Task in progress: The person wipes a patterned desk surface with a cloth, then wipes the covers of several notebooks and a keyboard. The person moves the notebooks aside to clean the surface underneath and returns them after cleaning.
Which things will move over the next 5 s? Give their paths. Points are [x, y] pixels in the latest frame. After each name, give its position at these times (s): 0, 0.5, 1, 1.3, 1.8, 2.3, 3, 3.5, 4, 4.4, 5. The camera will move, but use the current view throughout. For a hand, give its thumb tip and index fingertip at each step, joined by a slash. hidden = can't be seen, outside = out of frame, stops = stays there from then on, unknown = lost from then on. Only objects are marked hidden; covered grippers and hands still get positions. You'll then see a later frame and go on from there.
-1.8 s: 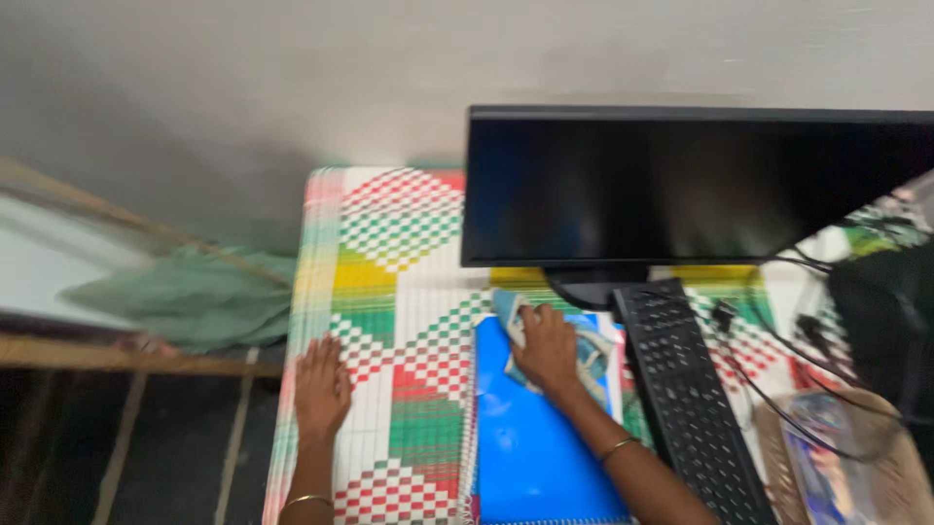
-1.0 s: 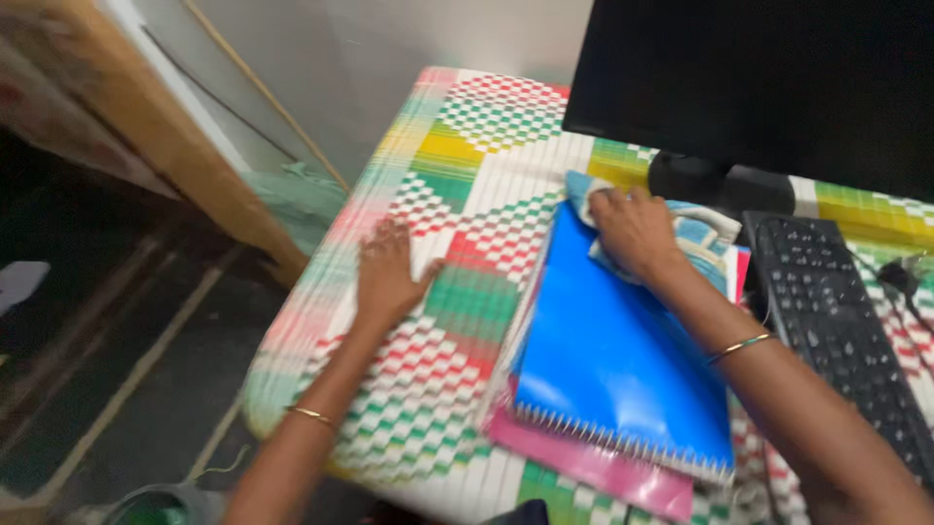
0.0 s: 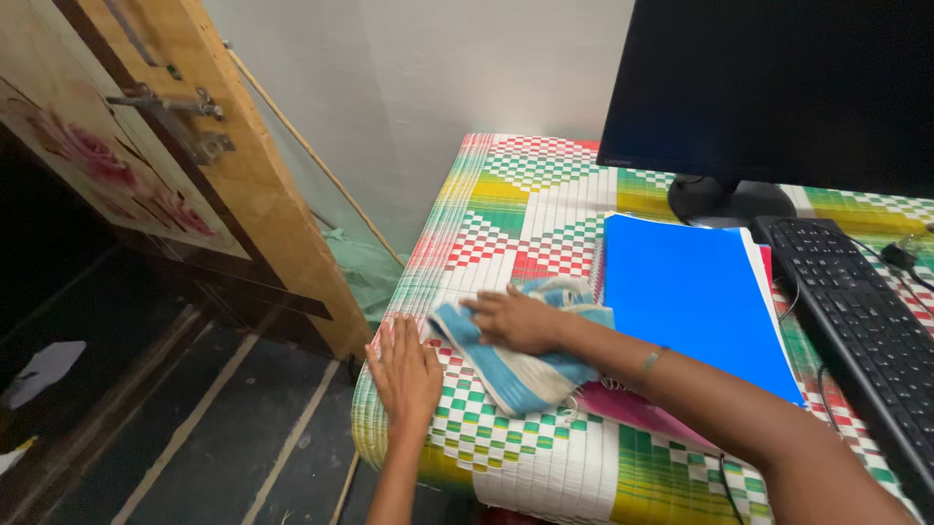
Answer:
blue and white striped cloth: [521, 346] [474, 323] [533, 422] [608, 494] [736, 427] [662, 344] [718, 295] [748, 402] [707, 379] [724, 294] [738, 400]
left hand: [427, 346]/[407, 318] [416, 354]/[399, 330] [412, 354]/[396, 336] [426, 362]/[401, 344] [631, 368]/[605, 329] [621, 380]/[594, 322] [620, 380]/[610, 333] [615, 375]/[608, 331] [621, 379]/[606, 338] [629, 388]/[606, 334] [624, 387]/[602, 334]
right hand: [483, 345]/[477, 326] [427, 313]/[436, 275] [484, 437]/[454, 398] [535, 457]/[511, 399] [693, 446]/[671, 385] [626, 347]/[605, 310] [692, 282]/[692, 253] [708, 395]/[697, 346] [656, 378]/[636, 333] [690, 278]/[690, 249] [688, 396]/[667, 350]

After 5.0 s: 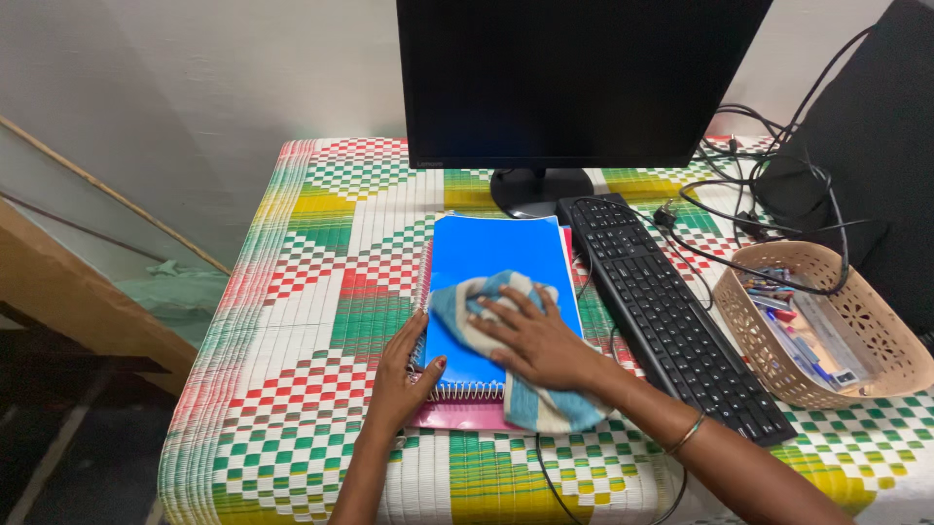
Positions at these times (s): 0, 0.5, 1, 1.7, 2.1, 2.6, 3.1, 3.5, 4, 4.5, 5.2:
blue and white striped cloth: [518, 346] [475, 290] [504, 286] [670, 318] [661, 327] stops
dark blue spiral notebook: [501, 300] [501, 300] [501, 300] [501, 300] [497, 305] [488, 303] [485, 354] [465, 368] [264, 311] [295, 362] [311, 348]
left hand: [445, 361]/[422, 317] [448, 362]/[427, 317] [436, 353]/[426, 321] [456, 372]/[427, 317] [458, 381]/[435, 324] [375, 347]/[403, 311] [393, 344]/[399, 331] [407, 379]/[393, 314] [189, 365]/[163, 294] [236, 378]/[232, 340] [274, 347]/[230, 323]
right hand: [490, 353]/[472, 318] [451, 294]/[434, 265] [480, 282]/[475, 252] [583, 363]/[574, 314] [534, 405]/[526, 351] [527, 386]/[533, 351] [543, 456]/[540, 420] [535, 463]/[531, 427] [358, 435]/[342, 396] [347, 451]/[321, 423] [360, 484]/[341, 420]

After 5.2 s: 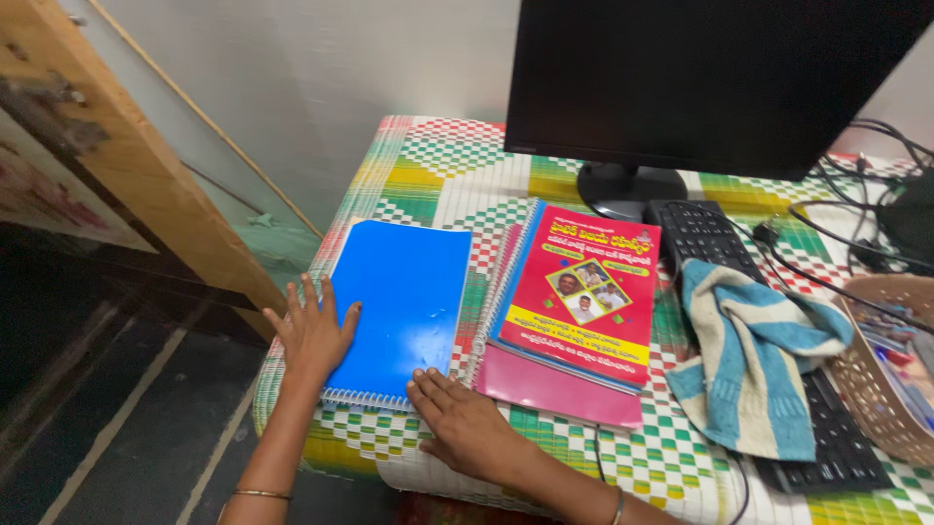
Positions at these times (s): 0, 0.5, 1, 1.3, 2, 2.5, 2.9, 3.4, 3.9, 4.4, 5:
dark blue spiral notebook: [394, 312] [330, 309] stops
red book with yellow lettering: [585, 292] [580, 291] [593, 294] [591, 298] [595, 331] [531, 263] [402, 285] [408, 302] [406, 312] stops
light blue spiral notebook: [518, 270] [518, 270] [518, 270] [518, 270] [518, 270] [518, 270] [518, 270] [518, 270] [518, 270] [581, 300] [585, 297]
left hand: [356, 305]/[321, 277] [515, 331]/[494, 284] [585, 386]/[566, 314] [581, 387]/[561, 319] [537, 403]/[568, 356] [464, 320]/[480, 290] [352, 334]/[378, 305] [378, 384]/[386, 338] [488, 377]/[481, 334] [523, 337]/[496, 302] [506, 326]/[496, 334]
right hand: [423, 448]/[413, 385] [577, 391]/[589, 345] [598, 391]/[600, 350] [609, 392]/[604, 355] [636, 416]/[626, 398] [630, 416]/[633, 383] [609, 421]/[601, 387] [604, 422]/[597, 396] [600, 392]/[600, 366] [609, 379]/[639, 338] [632, 372]/[645, 340]

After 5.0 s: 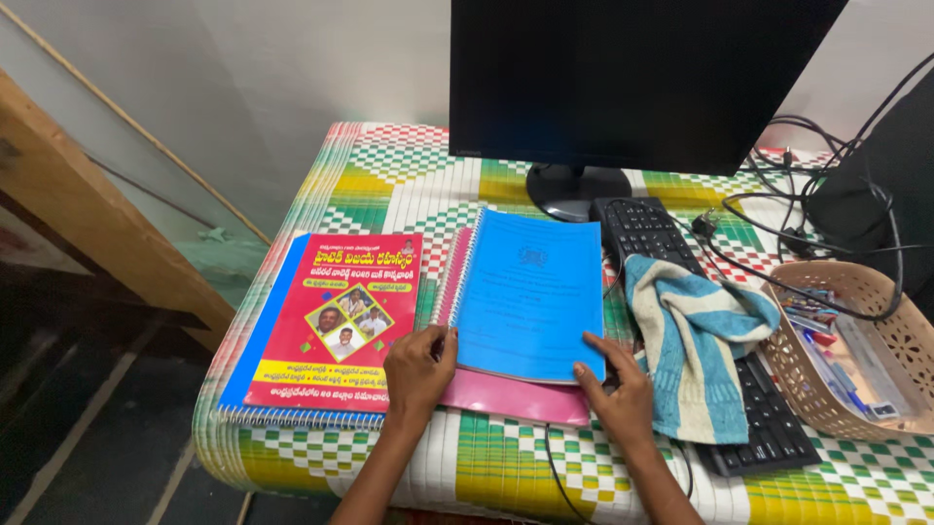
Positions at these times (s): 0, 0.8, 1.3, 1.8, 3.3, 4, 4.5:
blue and white striped cloth: [693, 340] [693, 340] [693, 340] [688, 329] [542, 314] [529, 358] [499, 298]
light blue spiral notebook: [531, 298] [530, 323] [532, 321] [531, 311] stops
left hand: [453, 331]/[445, 339] [470, 346]/[454, 370] [472, 346]/[453, 368] [479, 347]/[471, 340] [465, 358]/[460, 314] [464, 358]/[457, 310] [464, 359]/[468, 307]
right hand: [577, 367]/[588, 336] [626, 368]/[608, 358] [642, 362]/[656, 329] [652, 336]/[681, 287] [513, 300]/[499, 271] [505, 352]/[476, 324] [469, 282]/[457, 258]

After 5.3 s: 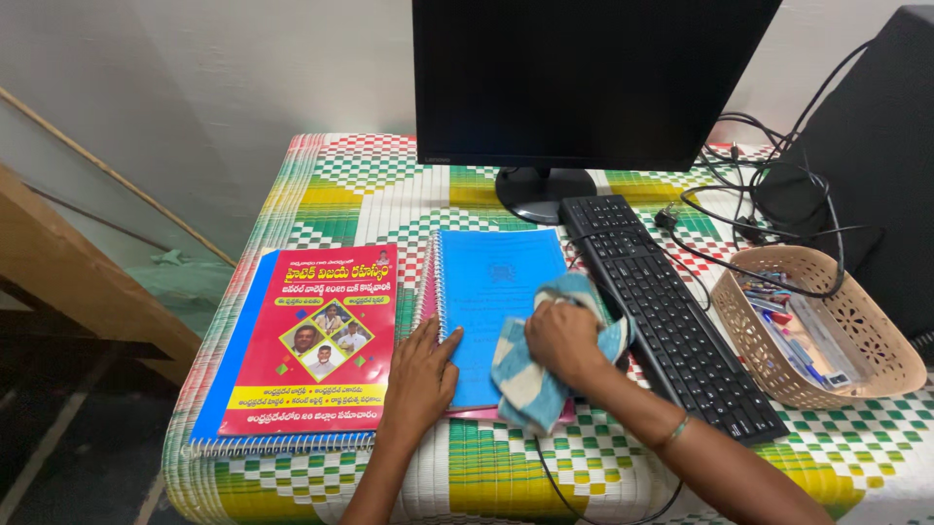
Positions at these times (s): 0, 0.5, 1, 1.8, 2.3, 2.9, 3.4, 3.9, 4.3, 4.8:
blue and white striped cloth: [549, 357] [517, 325] [507, 344] [540, 280] [551, 370] [557, 328] [555, 333] [606, 349] [588, 362] [581, 361]
light blue spiral notebook: [508, 318] [508, 318] [508, 318] [508, 318] [508, 318] [508, 318] [517, 311] [411, 295] [300, 331] [317, 333]
left hand: [449, 363]/[458, 328] [449, 363]/[446, 326] [446, 361]/[437, 314] [454, 362]/[442, 319] [455, 363]/[438, 315] [460, 327]/[429, 300] [481, 322]/[451, 291] [339, 304]/[318, 267] [243, 339]/[240, 312] [257, 338]/[241, 308]
right hand: [537, 323]/[551, 324] [504, 283]/[519, 251] [476, 376]/[457, 329] [510, 299]/[510, 266] [527, 411]/[533, 377] [549, 346]/[538, 303] [555, 355]/[546, 319] [619, 356]/[615, 323] [602, 369]/[597, 338] [598, 372]/[595, 341]

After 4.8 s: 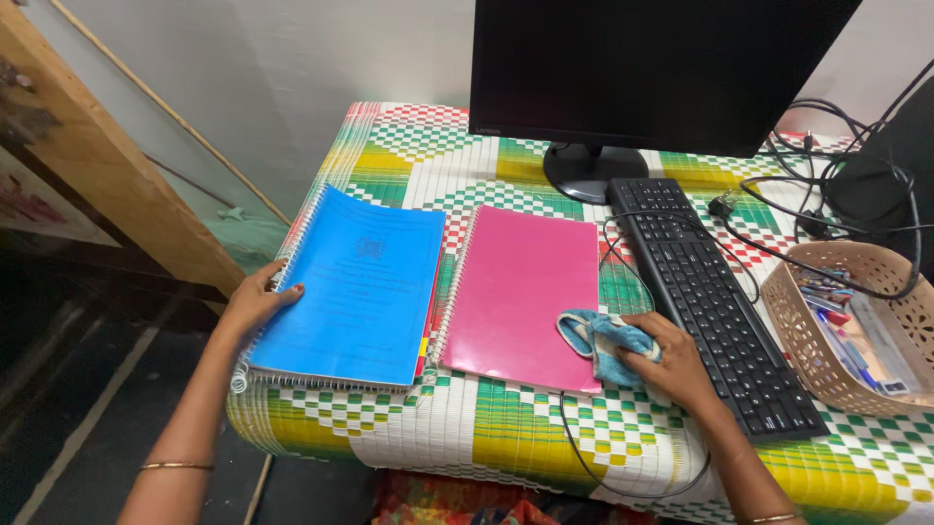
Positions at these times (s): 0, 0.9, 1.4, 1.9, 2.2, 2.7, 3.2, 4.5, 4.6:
blue and white striped cloth: [607, 343] [612, 337] [537, 312] [512, 256] [534, 231] [593, 293] [582, 316] [501, 316] [491, 302]
left hand: [300, 290]/[288, 261] [498, 335]/[478, 283] [490, 352]/[467, 293] [498, 344]/[466, 294] [499, 343]/[472, 297] [500, 344]/[473, 298] [499, 343]/[473, 299] [518, 355]/[468, 292] [520, 356]/[467, 289]
right hand: [624, 355]/[624, 324] [625, 348]/[645, 288] [507, 341]/[497, 297] [488, 274]/[472, 242] [505, 237]/[503, 206] [561, 318]/[567, 281] [550, 280]/[546, 240] [489, 340]/[473, 309] [475, 326]/[458, 293]

